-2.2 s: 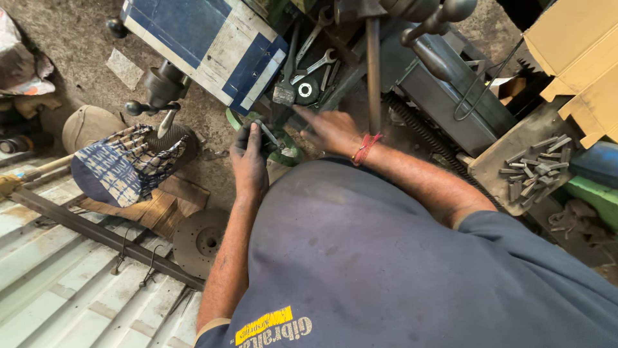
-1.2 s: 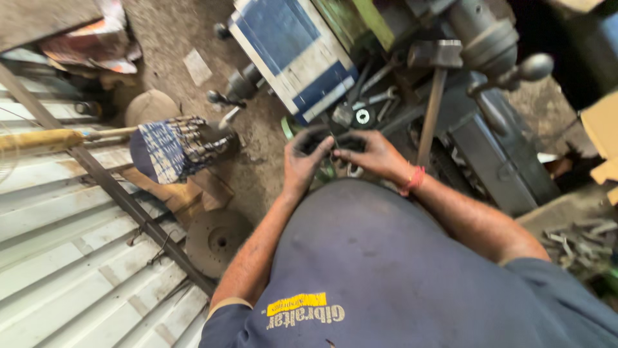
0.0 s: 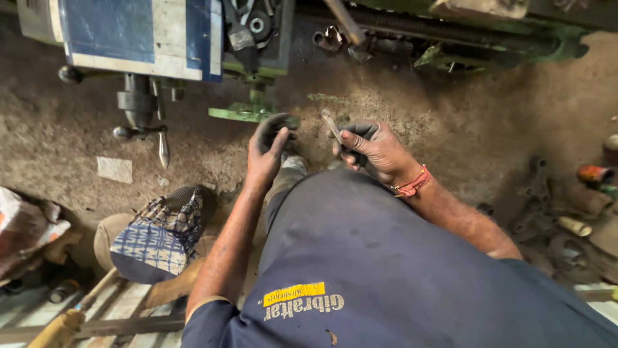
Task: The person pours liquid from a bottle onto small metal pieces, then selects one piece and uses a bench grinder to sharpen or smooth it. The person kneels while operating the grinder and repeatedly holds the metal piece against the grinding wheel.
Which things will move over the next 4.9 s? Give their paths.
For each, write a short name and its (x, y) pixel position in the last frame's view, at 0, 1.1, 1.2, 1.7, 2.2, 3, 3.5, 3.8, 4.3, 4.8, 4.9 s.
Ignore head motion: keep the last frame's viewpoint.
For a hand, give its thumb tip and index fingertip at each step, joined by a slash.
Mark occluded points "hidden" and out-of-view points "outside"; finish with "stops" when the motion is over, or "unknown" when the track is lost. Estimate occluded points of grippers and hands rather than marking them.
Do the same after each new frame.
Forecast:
small square metal tool bit: (333, 129) (510, 162) (518, 153) (568, 152) outside outside outside outside outside outside outside
left hand: (287, 129)/(286, 116) (411, 120)/(397, 123) (410, 119)/(398, 118) (546, 144)/(542, 145) outside outside outside outside outside outside outside
right hand: (346, 133)/(338, 138) (519, 172)/(503, 168) (522, 166)/(509, 162) (573, 162)/(558, 154) outside outside outside outside outside outside outside

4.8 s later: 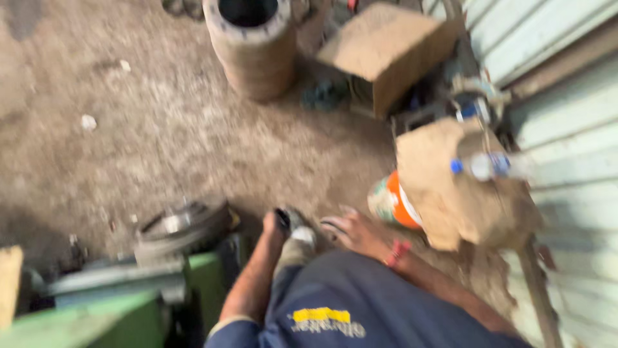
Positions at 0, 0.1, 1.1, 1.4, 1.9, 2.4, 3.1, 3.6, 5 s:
small square metal tool bit: (327, 228) (327, 179) (160, 11) outside outside outside outside outside outside
left hand: (276, 196)/(280, 198) (291, 179)/(294, 181) (189, 10)/(193, 8) (127, 0)/outside outside outside outside outside outside
right hand: (329, 233)/(320, 219) (328, 194)/(321, 179) outside outside outside outside outside outside outside

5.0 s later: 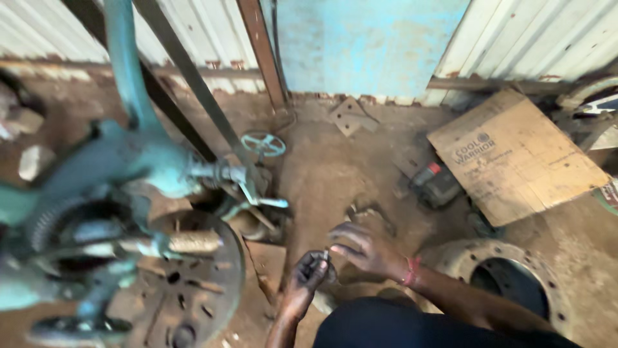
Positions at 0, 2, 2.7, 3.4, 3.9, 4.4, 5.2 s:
small square metal tool bit: (325, 257) hidden hidden outside outside outside outside
left hand: (325, 263)/(329, 258) (277, 180)/(279, 177) outside outside outside outside outside
right hand: (336, 251)/(334, 238) (282, 46)/(278, 42) outside outside outside outside outside

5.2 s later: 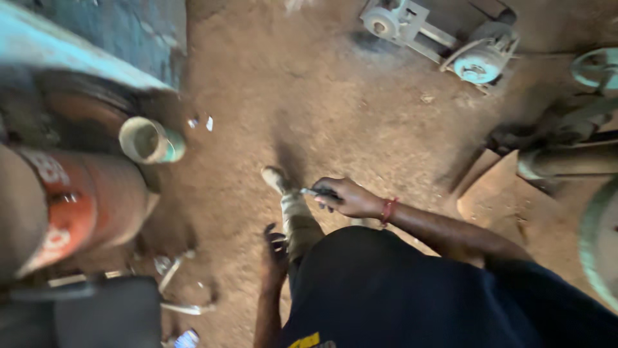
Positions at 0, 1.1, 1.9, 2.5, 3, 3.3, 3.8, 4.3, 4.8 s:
small square metal tool bit: (314, 192) outside outside outside outside outside outside outside outside
left hand: (286, 241)/(277, 229) outside/(237, 8) outside outside outside outside outside outside outside
right hand: (316, 200)/(316, 195) outside outside outside outside outside outside outside outside

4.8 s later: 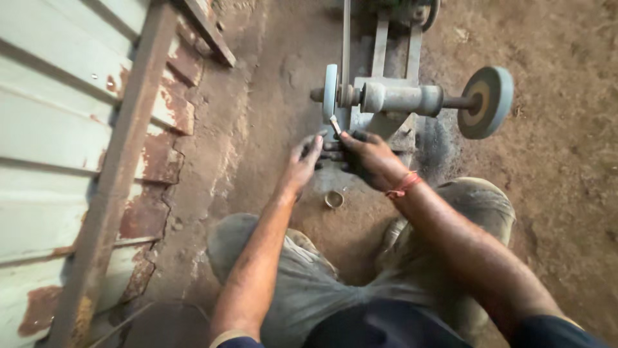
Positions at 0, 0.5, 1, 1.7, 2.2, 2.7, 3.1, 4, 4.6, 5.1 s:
small square metal tool bit: (336, 127) (323, 135) (330, 127) (326, 130) stops
right hand: (345, 134)/(337, 137) (320, 146)/(322, 144) (324, 136)/(324, 134) (321, 141)/(320, 139) (325, 140)/(320, 146) (332, 138)/(326, 140) stops

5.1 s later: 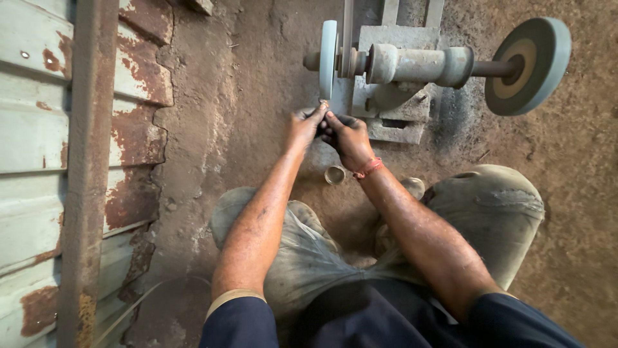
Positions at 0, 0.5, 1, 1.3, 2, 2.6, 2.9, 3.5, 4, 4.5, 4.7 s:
small square metal tool bit: (325, 105) (318, 105) (320, 104) (325, 107) (327, 106) (324, 106) (318, 108) (320, 110) (321, 113) stops
right hand: (330, 113)/(324, 119) (320, 119)/(314, 116) (326, 116)/(319, 120) (331, 114)/(325, 119) (331, 114)/(326, 119) (328, 117)/(321, 124) (321, 121)/(315, 121) (322, 123)/(314, 122) stops

